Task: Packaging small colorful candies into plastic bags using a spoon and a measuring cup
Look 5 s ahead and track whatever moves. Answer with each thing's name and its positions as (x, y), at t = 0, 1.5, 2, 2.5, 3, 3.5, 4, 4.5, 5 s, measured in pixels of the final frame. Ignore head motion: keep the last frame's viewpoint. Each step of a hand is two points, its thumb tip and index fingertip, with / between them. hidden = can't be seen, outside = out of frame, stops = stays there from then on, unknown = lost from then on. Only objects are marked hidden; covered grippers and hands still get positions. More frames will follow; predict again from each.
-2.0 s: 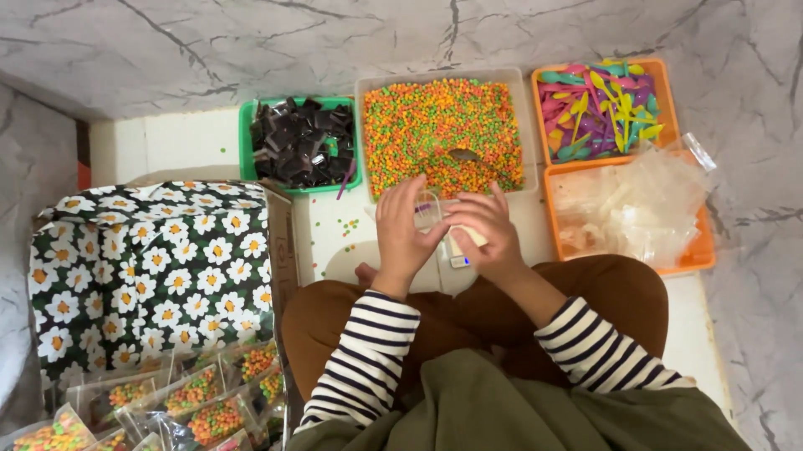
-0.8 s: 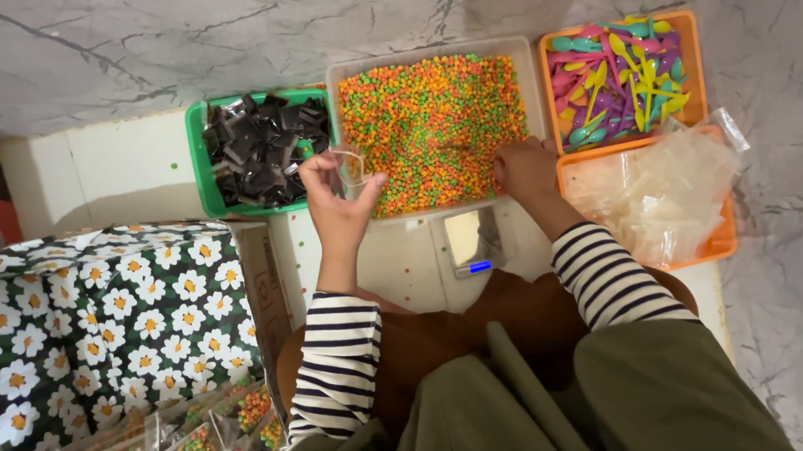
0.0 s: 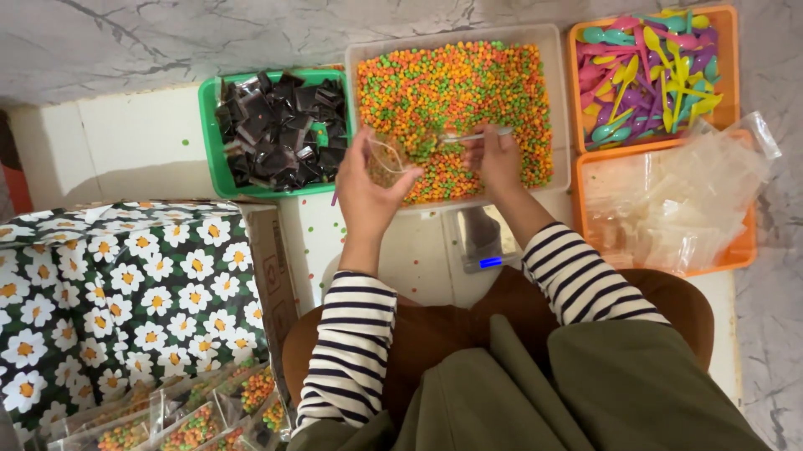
clear plastic zip bag: (384, 159) (404, 150) (415, 149) (381, 151) (394, 151) (412, 152) (393, 149) (390, 150) (412, 152)
metal spoon: (462, 138) (467, 143) (478, 121) (493, 127) (465, 148) (495, 108) (491, 106) (465, 149) (511, 106)
left hand: (424, 172)/(366, 129) (436, 167)/(386, 124) (443, 177)/(394, 127) (428, 160)/(356, 121) (431, 158)/(374, 120) (443, 172)/(394, 126) (430, 158)/(377, 123) (428, 159)/(370, 123) (446, 168)/(393, 124)
right hand: (489, 128)/(474, 130) (492, 132)/(480, 134) (510, 101)/(497, 109) (516, 118)/(509, 120) (492, 138)/(479, 141) (531, 87)/(516, 96) (517, 107)/(509, 104) (484, 143)/(470, 143) (546, 88)/(534, 94)

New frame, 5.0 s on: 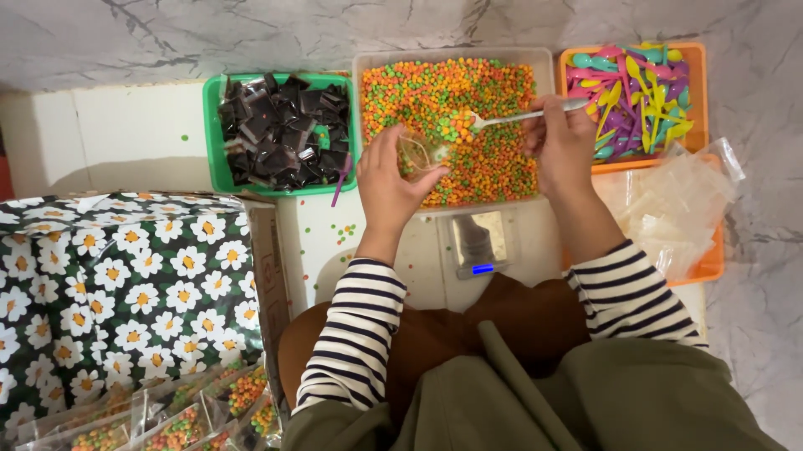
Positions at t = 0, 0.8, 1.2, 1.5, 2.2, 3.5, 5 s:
clear plastic zip bag: (415, 155) (417, 183) (424, 205) (470, 293) outside (464, 239) (464, 239)
metal spoon: (508, 119) (487, 155) (497, 155) (500, 161) stops
left hand: (450, 171)/(402, 126) (409, 163)/(409, 123) (405, 186)/(436, 147) (484, 325)/(510, 235) outside (431, 236)/(409, 234) (428, 236)/(413, 244)
right hand: (546, 101)/(534, 106) (497, 171)/(491, 157) (500, 194)/(499, 175) (515, 268)/(518, 261) outside (616, 279)/(619, 280) (626, 287)/(627, 286)

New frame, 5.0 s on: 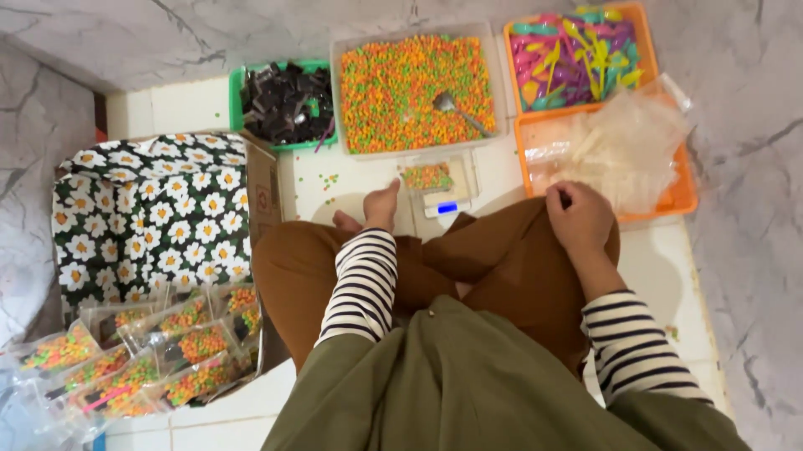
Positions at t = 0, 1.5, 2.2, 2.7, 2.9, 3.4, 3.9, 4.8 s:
clear plastic zip bag: (425, 177) (230, 167) (249, 153) (259, 161) (274, 181) (320, 237) (367, 316) (402, 336)
purple plastic spoon: (324, 135) (324, 135) (315, 134) (305, 131) stops
dark chocolate sachet: hidden hidden hidden (252, 156) (276, 184) (330, 248) (357, 294) (402, 327)
left hand: (400, 183)/(393, 197) (270, 159)/(219, 150) (281, 145)/(234, 138) (293, 153)/(229, 138) (306, 175)/(249, 156) (343, 223)/(284, 203) (389, 291)/(321, 219) (403, 321)/(394, 311)
right hand: (551, 187)/(555, 189) (328, 145)/(326, 142) (313, 116)/(315, 110) (265, 150)/(260, 145) (284, 179)/(284, 174) (329, 248)/(323, 238) (386, 300)/(367, 298) (409, 309)/(423, 277)

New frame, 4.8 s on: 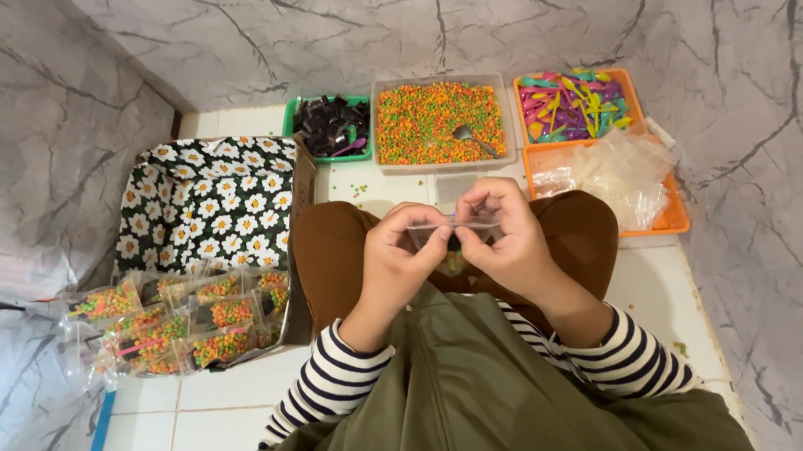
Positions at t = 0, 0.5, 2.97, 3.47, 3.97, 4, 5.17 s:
clear plastic zip bag: (454, 236) (459, 254) (98, 290) (93, 306) (83, 296) (83, 296) hidden
dark chocolate sachet: (452, 238) (457, 255) (94, 296) hidden hidden hidden hidden
left hand: (454, 229)/(447, 220) (459, 245)/(454, 241) (77, 305)/(76, 303) (130, 298)/(114, 299) (128, 254)/(102, 252) (146, 245)/(121, 242) (389, 212)/(382, 204)
right hand: (456, 229)/(471, 195) (460, 246)/(482, 211) unknown

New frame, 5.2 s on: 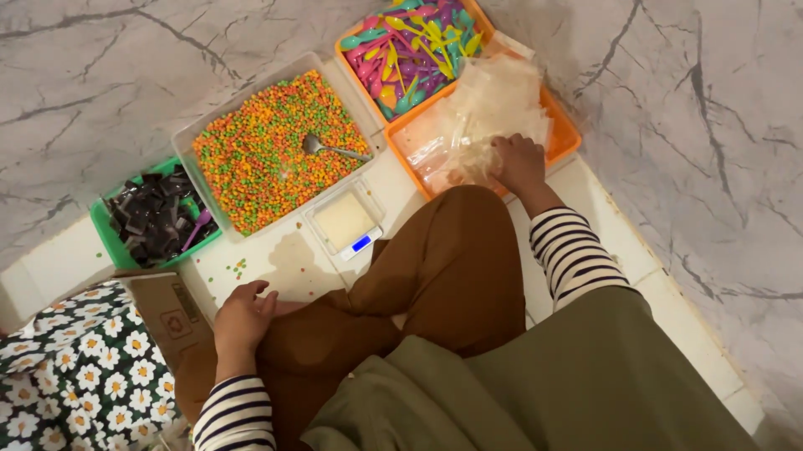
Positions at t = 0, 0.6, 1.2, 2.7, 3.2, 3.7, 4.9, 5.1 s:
clear plastic zip bag: (483, 157) (470, 140) (296, 324) (326, 339) (308, 328) (326, 303) (250, 204) (252, 196)
yellow plastic spoon: hidden hidden hidden hidden hidden hidden (357, 65) (281, 161)
left hand: (275, 295)/(264, 286) (287, 278)/(296, 288) (312, 347)/(290, 343) (334, 335)/(305, 315) (303, 343)/(267, 316) (345, 320)/(309, 276) (279, 207)/(229, 184) (281, 204)/(229, 179)
right hand: (490, 169)/(494, 145) (480, 123)/(478, 116) (315, 309)/(310, 286) (318, 347)/(310, 333) (334, 354)/(311, 315) (327, 320)/(312, 291) (373, 88)/(367, 78) (302, 156)/(291, 146)

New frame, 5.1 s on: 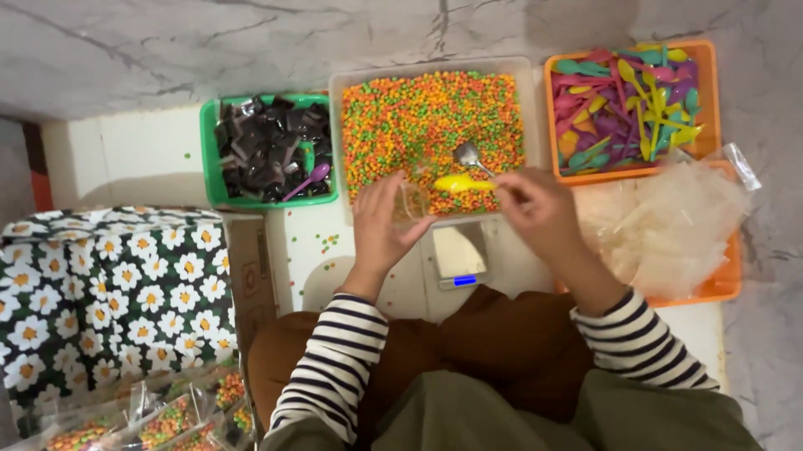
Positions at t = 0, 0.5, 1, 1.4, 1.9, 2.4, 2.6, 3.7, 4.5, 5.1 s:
metal spoon: (481, 165) (477, 166) (484, 163) (467, 152) (491, 85) (523, 123) (495, 158) (465, 164) (481, 131) (463, 159)
clear plastic zip bag: (413, 200) (374, 193) (329, 177) (331, 178) (339, 172) (341, 171) (344, 172) (380, 179) (376, 179) (373, 175)
yellow plastic spoon: (469, 184) (373, 208) (328, 197) (331, 195) (340, 190) (338, 188) (341, 191) (378, 194) (375, 193) (371, 191)
left hand: (435, 221)/(402, 174) (411, 206)/(358, 158) (370, 181)/(301, 142) (370, 180)/(304, 142) (375, 178)/(317, 141) (380, 178)/(317, 137) (381, 178)/(318, 137) (399, 199)/(366, 153) (401, 191)/(365, 151) (403, 194)/(353, 144)
right hand: (494, 190)/(492, 176) (483, 182)/(490, 178) (497, 191)/(507, 181) (463, 151)/(461, 146) (500, 86)/(490, 90) (529, 114)/(529, 111) (496, 141)/(509, 155) (488, 148)/(480, 152) (502, 116)/(495, 123) (480, 145)/(474, 151)

